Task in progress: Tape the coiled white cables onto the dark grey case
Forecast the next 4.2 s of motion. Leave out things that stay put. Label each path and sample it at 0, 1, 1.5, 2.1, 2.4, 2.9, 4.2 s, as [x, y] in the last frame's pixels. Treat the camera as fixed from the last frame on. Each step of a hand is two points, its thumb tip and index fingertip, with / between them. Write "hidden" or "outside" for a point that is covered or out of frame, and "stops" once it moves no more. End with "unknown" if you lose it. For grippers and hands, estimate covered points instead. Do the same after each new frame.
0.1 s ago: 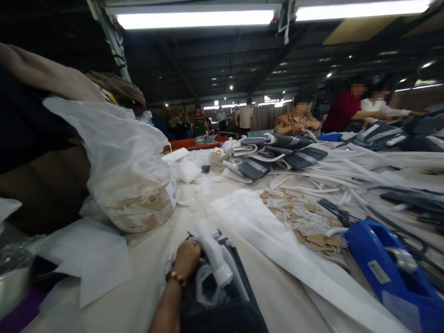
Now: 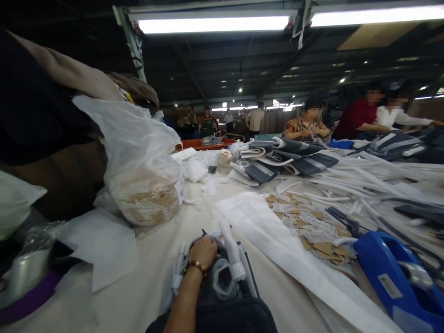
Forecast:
dark grey case with handle and white coils: [214, 319] [229, 307] hidden hidden hidden [232, 330] [232, 330]
translucent white wrapping strip: hidden [212, 227] [201, 233] [206, 230] [207, 234] [198, 235] [212, 320]

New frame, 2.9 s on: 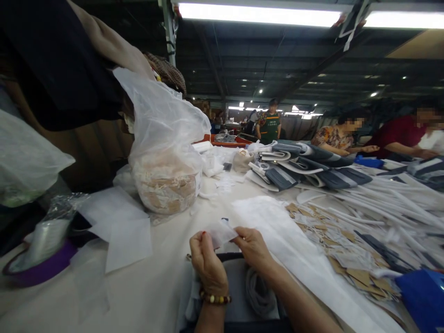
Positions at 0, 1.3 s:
translucent white wrapping strip: [221, 234] outside
left hand: [207, 234]/[208, 236] [223, 258]/[224, 255]
right hand: [229, 238]/[227, 248] outside

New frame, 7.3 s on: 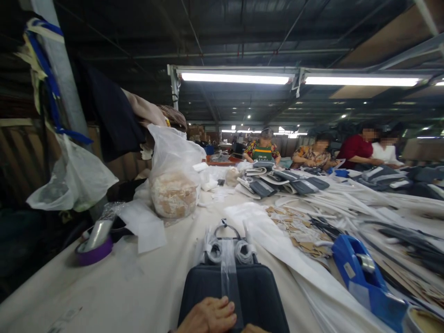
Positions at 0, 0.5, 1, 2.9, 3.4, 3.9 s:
translucent white wrapping strip: [228, 273] [230, 283] [230, 280] hidden hidden hidden
piece of clear tape: hidden hidden hidden hidden [399, 300] outside
left hand: [232, 329]/[236, 320] outside/[238, 317] outside/[238, 317] unknown

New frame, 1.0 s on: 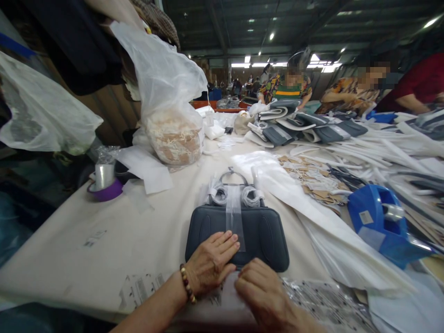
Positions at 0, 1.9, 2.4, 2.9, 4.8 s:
piece of clear tape: hidden hidden [435, 249] [418, 279] hidden
right hand: [243, 287]/[238, 298] [419, 227]/[415, 239] outside/[441, 267] [420, 283]/[413, 287] [418, 216]/[415, 224]

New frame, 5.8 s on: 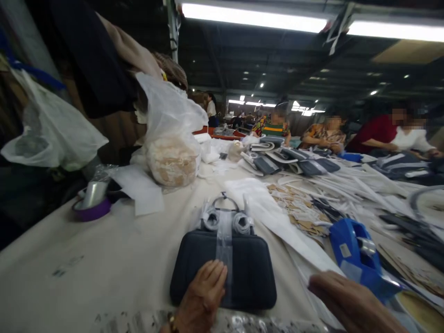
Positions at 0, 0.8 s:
piece of clear tape: [307, 286] [220, 255]
right hand: [296, 286]/[299, 305] [220, 238]/[222, 233]

